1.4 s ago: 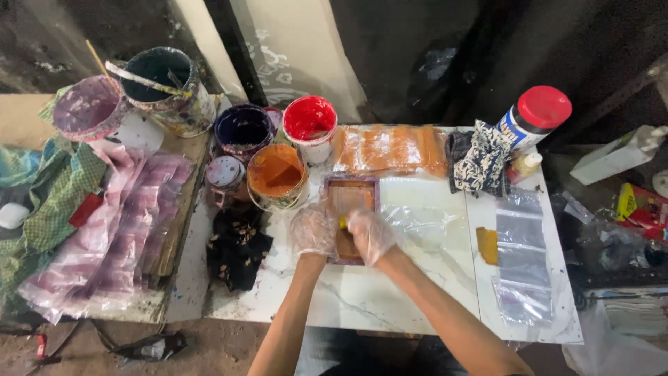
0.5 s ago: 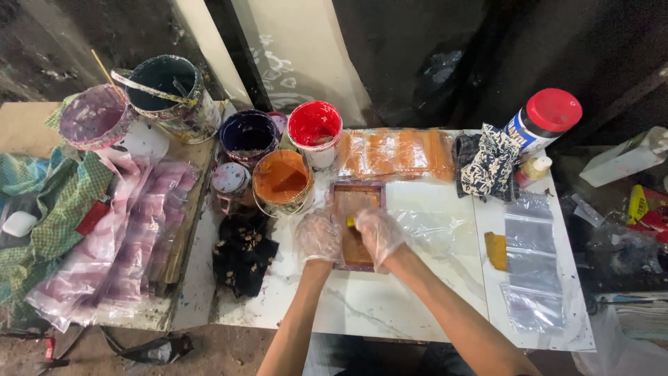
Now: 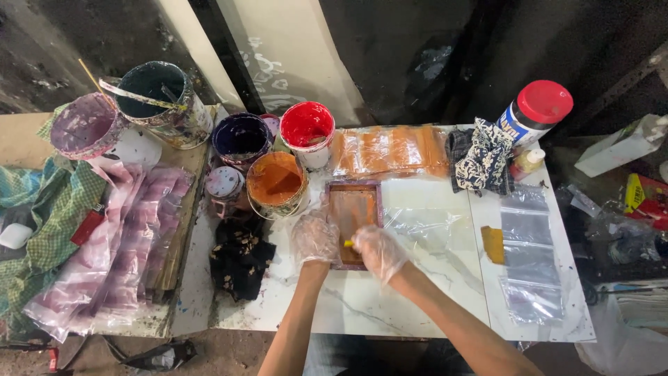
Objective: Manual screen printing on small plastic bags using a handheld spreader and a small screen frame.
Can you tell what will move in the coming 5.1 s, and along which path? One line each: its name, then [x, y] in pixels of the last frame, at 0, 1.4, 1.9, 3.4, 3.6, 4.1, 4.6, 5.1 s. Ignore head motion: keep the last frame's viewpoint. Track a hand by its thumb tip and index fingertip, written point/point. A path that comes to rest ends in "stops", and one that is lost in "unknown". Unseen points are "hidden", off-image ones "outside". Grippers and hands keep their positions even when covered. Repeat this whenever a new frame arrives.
small purple screen frame with orange ink: [353, 225] [355, 226] [352, 224] [356, 225] [355, 226] [358, 219] [373, 172] [371, 175]
yellow handheld spreader: [350, 243] [348, 231] [347, 219] [356, 190] [356, 190] [351, 177] [362, 125] [360, 129]
strip of clear plastic bags: [420, 229] [420, 229] [420, 229] [420, 229] [420, 229] [420, 229] [434, 231] [437, 229]
left hand: [327, 219]/[325, 200] [329, 217]/[329, 200] [330, 218]/[328, 195] [334, 212]/[324, 202] [331, 216]/[322, 204] [334, 212]/[324, 200] [345, 171]/[337, 161] [347, 172]/[341, 165]
right hand: [352, 244]/[354, 250] [351, 234]/[355, 238] [358, 230]/[361, 229] [402, 190]/[400, 164] [400, 198]/[397, 171] [400, 189]/[387, 170] [395, 191]/[388, 184] [402, 185]/[394, 185]

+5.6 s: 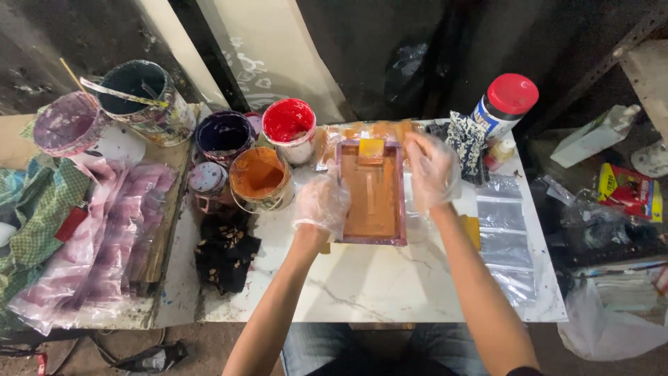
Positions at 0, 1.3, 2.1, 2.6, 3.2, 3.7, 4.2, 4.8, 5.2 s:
small purple screen frame with orange ink: [369, 193] [364, 220] [367, 217] [371, 210] [365, 220] stops
yellow handheld spreader: [371, 151] [370, 187] [373, 185] [378, 178] [370, 190] [369, 190] [368, 191] [373, 190] [364, 192]
left hand: [345, 182]/[338, 177] [342, 215]/[332, 201] [344, 212]/[334, 191] [341, 201]/[337, 202] [337, 226]/[337, 217] [339, 223]/[337, 206] [325, 211]/[326, 205] [341, 199]/[334, 181] [336, 211]/[333, 184]
right hand: [404, 145]/[402, 141] [372, 189]/[370, 185] [372, 189]/[372, 186] [381, 183]/[380, 179] [372, 194]/[372, 190] [369, 193]/[369, 188] [372, 193]/[373, 188] [373, 190]/[370, 188] [372, 197]/[374, 196]

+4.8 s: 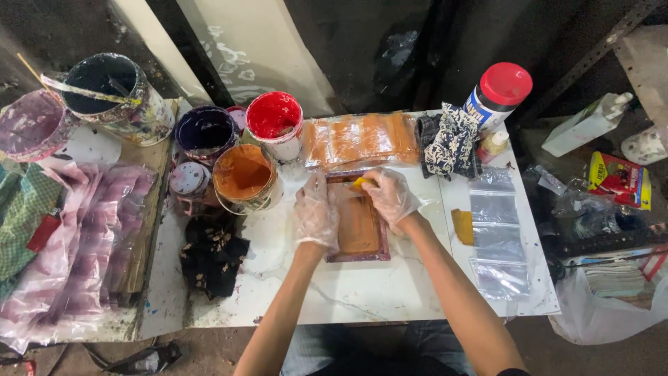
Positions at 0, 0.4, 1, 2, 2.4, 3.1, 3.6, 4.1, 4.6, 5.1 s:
yellow handheld spreader: [363, 184] [354, 185] [354, 237] [351, 243] [350, 188] [354, 205] [351, 211] [364, 201] [350, 196] [355, 238]
right hand: [363, 184]/[360, 182] [363, 190]/[364, 188] [362, 242]/[360, 245] [359, 246]/[357, 246] [355, 192]/[357, 192] [357, 209]/[356, 205] [362, 214]/[365, 220] [358, 214]/[363, 208] [359, 204]/[364, 203] [371, 234]/[377, 240]

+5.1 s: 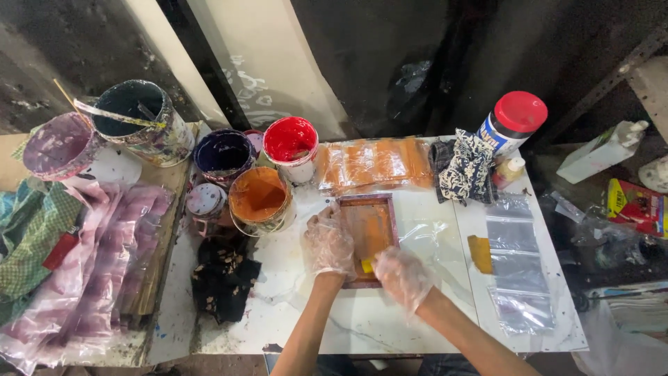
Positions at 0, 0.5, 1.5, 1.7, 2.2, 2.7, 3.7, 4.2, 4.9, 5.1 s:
yellow handheld spreader: [367, 265] [360, 208] [361, 207] [362, 223] [366, 257] [361, 223] [359, 225] [364, 260] [363, 260] [364, 271]
right hand: [384, 262]/[389, 267] [370, 216]/[371, 213] [365, 213]/[367, 209] [370, 235]/[374, 229] [372, 257]/[373, 261] [372, 228]/[373, 230] [361, 225]/[362, 224] [367, 260]/[372, 262] [379, 263]/[380, 268] [375, 271]/[379, 281]

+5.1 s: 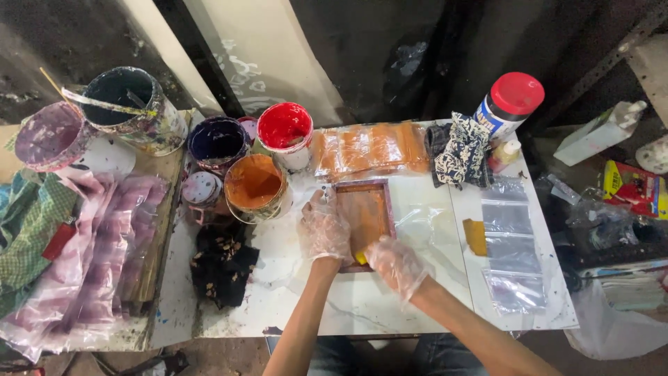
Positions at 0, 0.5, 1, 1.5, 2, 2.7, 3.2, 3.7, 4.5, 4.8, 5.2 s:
yellow handheld spreader: [361, 257] [362, 203] [361, 230] [368, 199] [363, 222] [363, 198] [361, 199] [361, 239] [356, 190] [358, 202] [360, 219]
right hand: [372, 257]/[376, 266] [368, 202]/[368, 201] [365, 230]/[368, 233] [373, 202]/[374, 202] [374, 228]/[374, 232] [363, 201]/[368, 198] [365, 198]/[372, 204] [369, 237]/[368, 244] [359, 195]/[366, 191] [360, 207]/[365, 204] [361, 221]/[365, 219]

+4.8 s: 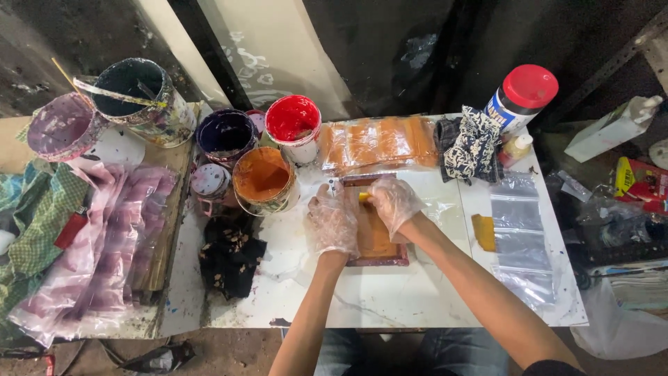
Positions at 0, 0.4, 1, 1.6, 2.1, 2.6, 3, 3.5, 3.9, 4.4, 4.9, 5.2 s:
small purple screen frame with orange ink: [373, 219] [373, 218] [372, 219] [373, 219] [372, 220] [372, 218] [372, 217] [371, 219] [374, 219] [374, 221] [373, 220] [363, 205]
yellow handheld spreader: [365, 196] [367, 213] [367, 241] [367, 185] [368, 235] [367, 191] [367, 228] [370, 222] [361, 181] [367, 182] [363, 180] [347, 164]
left hand: [347, 199]/[341, 182] [349, 199]/[342, 182] [347, 200]/[342, 184] [347, 199]/[342, 183] [346, 200]/[342, 185] [346, 199]/[342, 183] [347, 201]/[342, 184] [346, 200]/[342, 184] [348, 200]/[343, 184] [348, 209]/[341, 185] [343, 215]/[342, 211] [329, 198]/[325, 198]
right hand: [367, 201]/[372, 199] [368, 216]/[372, 213] [368, 245]/[376, 243] [368, 190]/[377, 191] [369, 237]/[375, 240] [372, 195]/[373, 197] [374, 234]/[374, 234] [377, 218]/[373, 228] [367, 174]/[363, 173] [406, 184]/[402, 160] [413, 181]/[408, 156] [403, 182]/[408, 156]

